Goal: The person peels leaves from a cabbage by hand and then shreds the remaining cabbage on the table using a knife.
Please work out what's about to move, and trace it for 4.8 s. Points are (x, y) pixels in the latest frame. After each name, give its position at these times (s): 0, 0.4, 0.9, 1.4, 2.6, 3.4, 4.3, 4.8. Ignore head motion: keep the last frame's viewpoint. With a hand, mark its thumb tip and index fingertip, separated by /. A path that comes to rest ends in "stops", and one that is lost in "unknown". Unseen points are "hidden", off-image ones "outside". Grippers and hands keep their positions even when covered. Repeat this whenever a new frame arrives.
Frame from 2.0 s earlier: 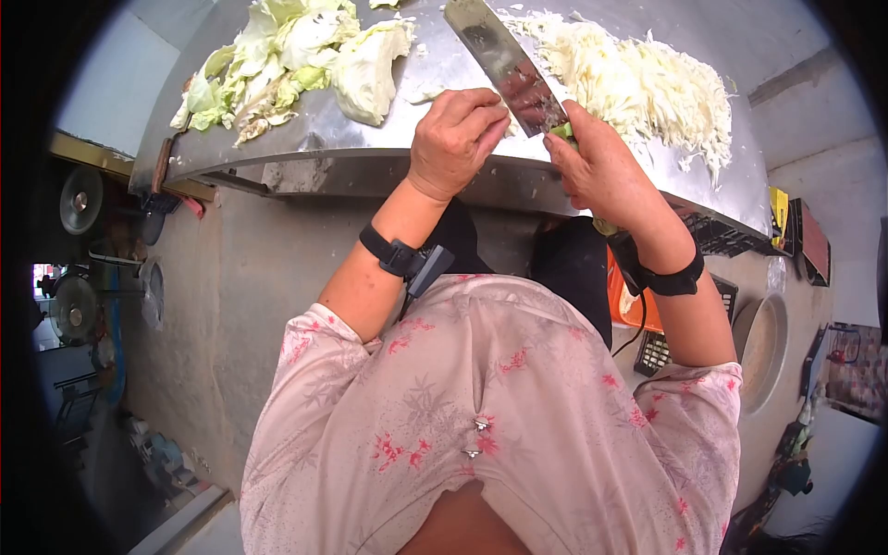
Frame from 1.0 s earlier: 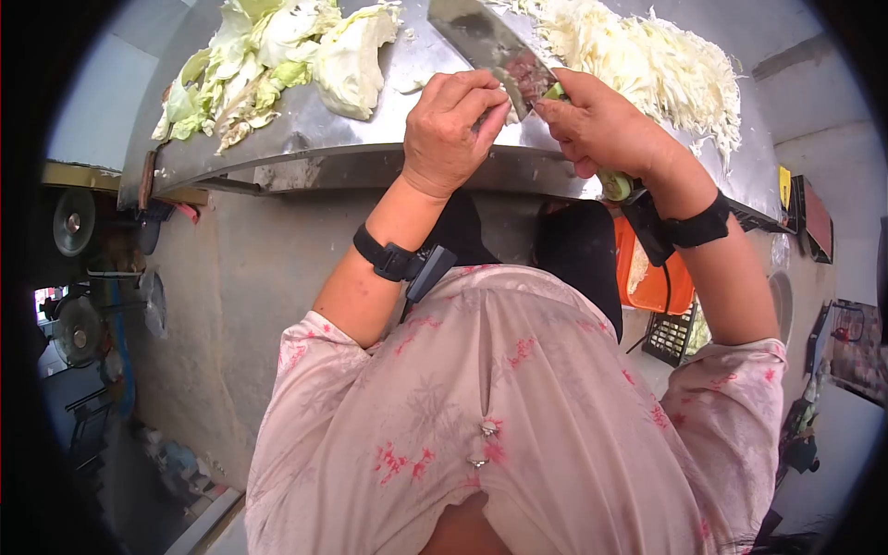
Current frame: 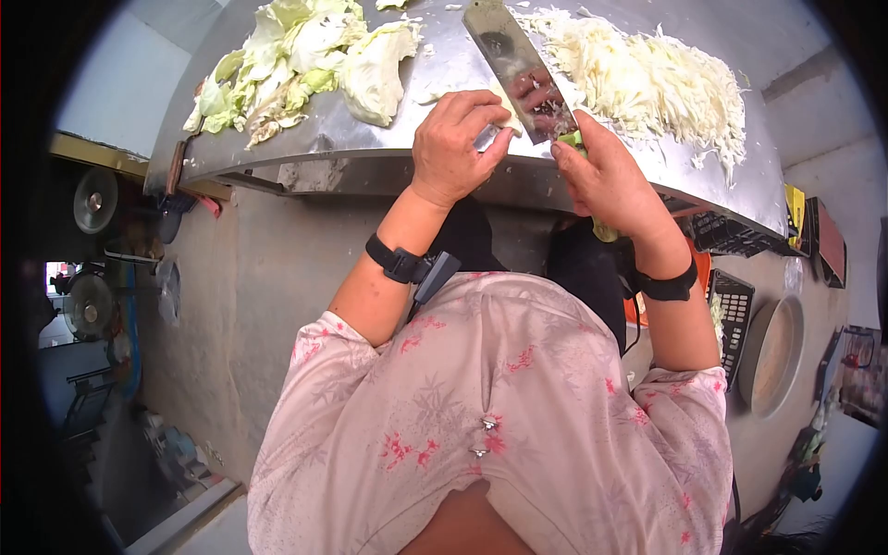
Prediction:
cleaver with green handle: (524, 78) (532, 70) (536, 67) (509, 77) (489, 77) (502, 73) (496, 85) (517, 77)
right hand: (553, 145)/(554, 140) (561, 129)/(560, 135) (564, 121)/(568, 124) (548, 146)/(561, 137) (534, 140)/(549, 137) (544, 152)/(559, 140) (527, 131)/(539, 136) (542, 138)/(547, 136)

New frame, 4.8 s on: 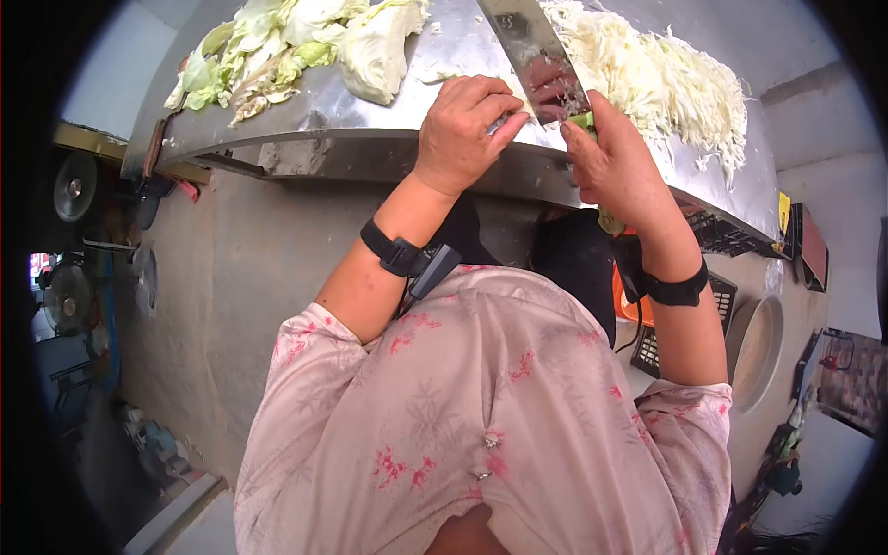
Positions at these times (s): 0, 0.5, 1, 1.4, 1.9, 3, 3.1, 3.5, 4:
cleaver with green handle: (538, 62) (526, 72) (518, 77) (513, 67) (511, 53) (567, 59) stops
small pale cabbage chunk: (516, 94) (513, 97) (513, 96) (509, 90) (521, 106) (513, 101) (515, 98) (534, 107) (535, 108)
right hand: (561, 128)/(563, 127) (554, 142)/(572, 135) (550, 154)/(567, 144) (552, 144)/(569, 138) (532, 97)/(546, 106) (587, 120)/(588, 117) (586, 121)/(589, 117) (583, 127)/(583, 118) (583, 128)/(583, 120)

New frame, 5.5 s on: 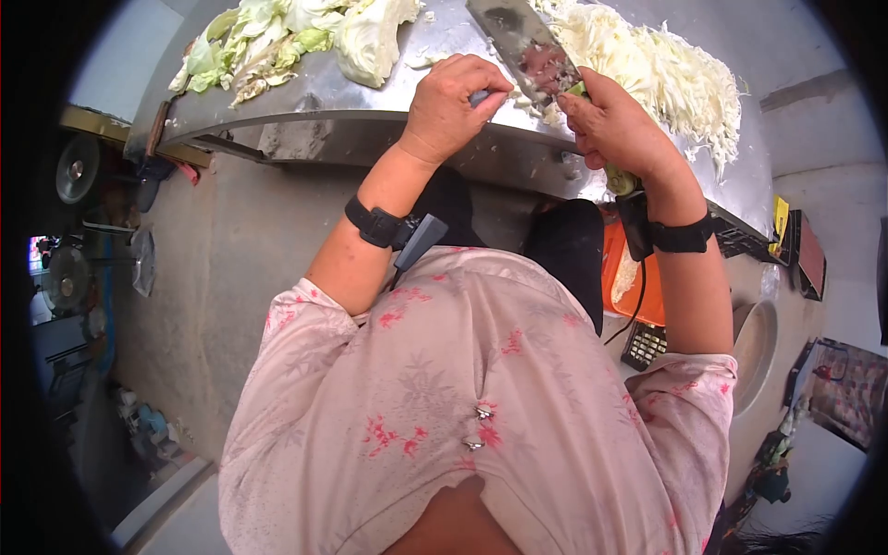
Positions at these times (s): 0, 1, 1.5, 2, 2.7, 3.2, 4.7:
cleaver with green handle: (529, 51) (550, 57) (548, 62) (545, 63) (550, 64) (550, 64) (539, 67)
left hand: (501, 95)/(504, 86) (519, 109)/(515, 93) (515, 102)/(512, 92) (519, 107)/(515, 93) (506, 106)/(509, 97) (514, 107)/(515, 92) (513, 105)/(506, 92)
right hand: (554, 97)/(561, 103) (563, 111)/(559, 105) (558, 122)/(558, 111) (550, 123)/(561, 123) (551, 125)/(560, 124) (551, 126)/(553, 114) (550, 136)/(560, 126)

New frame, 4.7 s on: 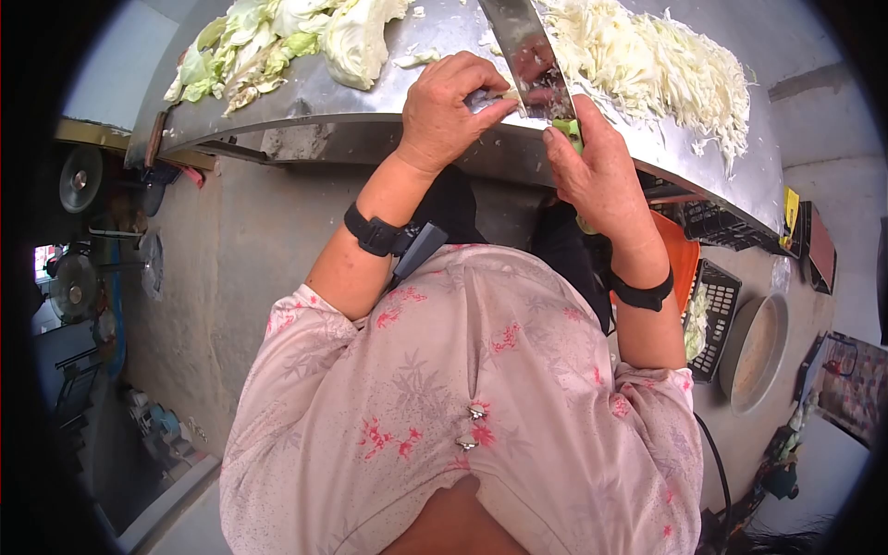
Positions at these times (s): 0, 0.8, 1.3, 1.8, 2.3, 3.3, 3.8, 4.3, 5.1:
cleaver with green handle: (531, 61) (521, 58) (496, 40) (488, 29) (529, 39) (498, 29) (511, 46) (499, 50) (518, 43)
left hand: (507, 102)/(499, 88) (506, 101)/(500, 90) (506, 99)/(502, 90) (509, 102)/(502, 92) (504, 97)/(497, 85) (501, 96)/(496, 90) (500, 95)/(495, 91) (499, 95)/(494, 92) (490, 94)/(490, 88)
right hand: (545, 134)/(556, 123) (546, 126)/(559, 119) (537, 102)/(544, 105) (528, 82)/(532, 87) (558, 116)/(567, 115) (531, 80)/(540, 90) (541, 112)/(556, 109) (534, 112)/(548, 118) (535, 113)/(543, 111)

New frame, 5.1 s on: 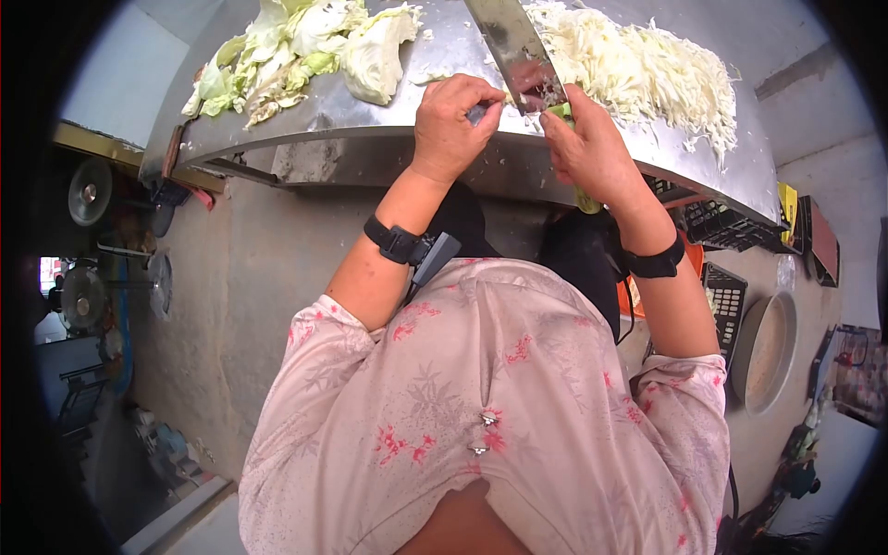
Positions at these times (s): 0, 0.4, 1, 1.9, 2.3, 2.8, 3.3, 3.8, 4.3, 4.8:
cleaver with green handle: (520, 58) (505, 66) (516, 52) (489, 65) (491, 48) (523, 36) (466, 59) (528, 98) (523, 103) (547, 73)
thin cabbage leaf scrap: (430, 76) (430, 76) (430, 76) (430, 76) (430, 76) (430, 76) (430, 76) (437, 76) (457, 89) (479, 107)
left hand: (497, 106)/(497, 100) (496, 105)/(495, 101) (495, 107)/(493, 105) (494, 106)/(495, 103) (496, 107)/(495, 104) (483, 105)/(491, 87) (376, 80)/(348, 52) (423, 87)/(428, 75) (451, 101)/(451, 89) (468, 110)/(473, 102)
right hand: (539, 119)/(545, 118) (537, 119)/(547, 123) (536, 107)/(543, 108) (523, 120)/(540, 120) (519, 91)/(531, 100) (532, 113)/(529, 99) (490, 140)/(494, 130) (538, 179)/(541, 174) (532, 188)/(536, 182) (557, 147)/(554, 134)

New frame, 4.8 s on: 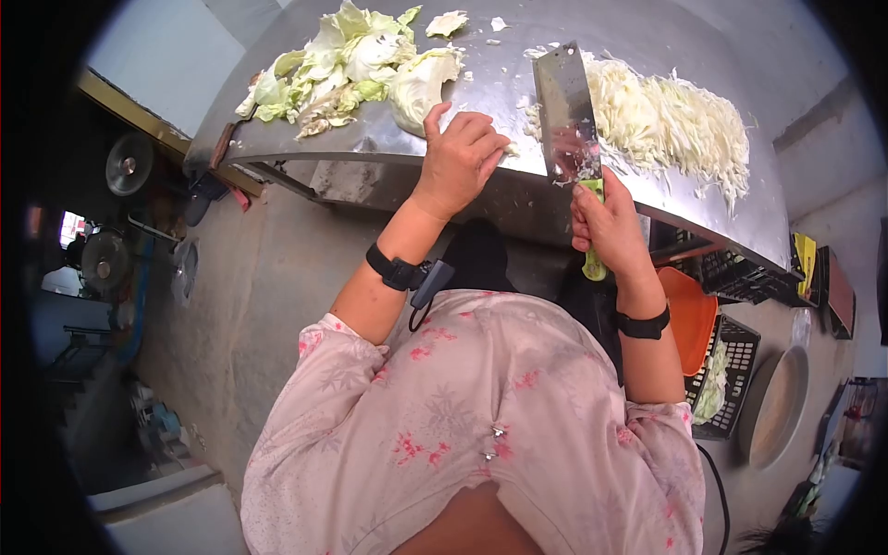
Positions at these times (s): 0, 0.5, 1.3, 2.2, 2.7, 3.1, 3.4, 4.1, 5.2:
cleaver with green handle: (568, 121) (536, 122) (511, 131) (493, 113) (514, 117) (507, 128) (506, 134) (495, 127) (497, 127)
left hand: (498, 150)/(502, 143) (494, 161)/(499, 151) (493, 161)/(497, 152) (494, 160)/(497, 153) (492, 160)/(493, 154) (492, 161)/(492, 155) (492, 161)/(492, 155) stops
right hand: (572, 189)/(571, 177) (551, 204)/(556, 200) (547, 201)/(556, 190) (526, 156)/(536, 165) (544, 189)/(557, 182) (542, 196)/(552, 186) (539, 191)/(553, 186) (534, 181)/(549, 187) (528, 192)/(541, 189)

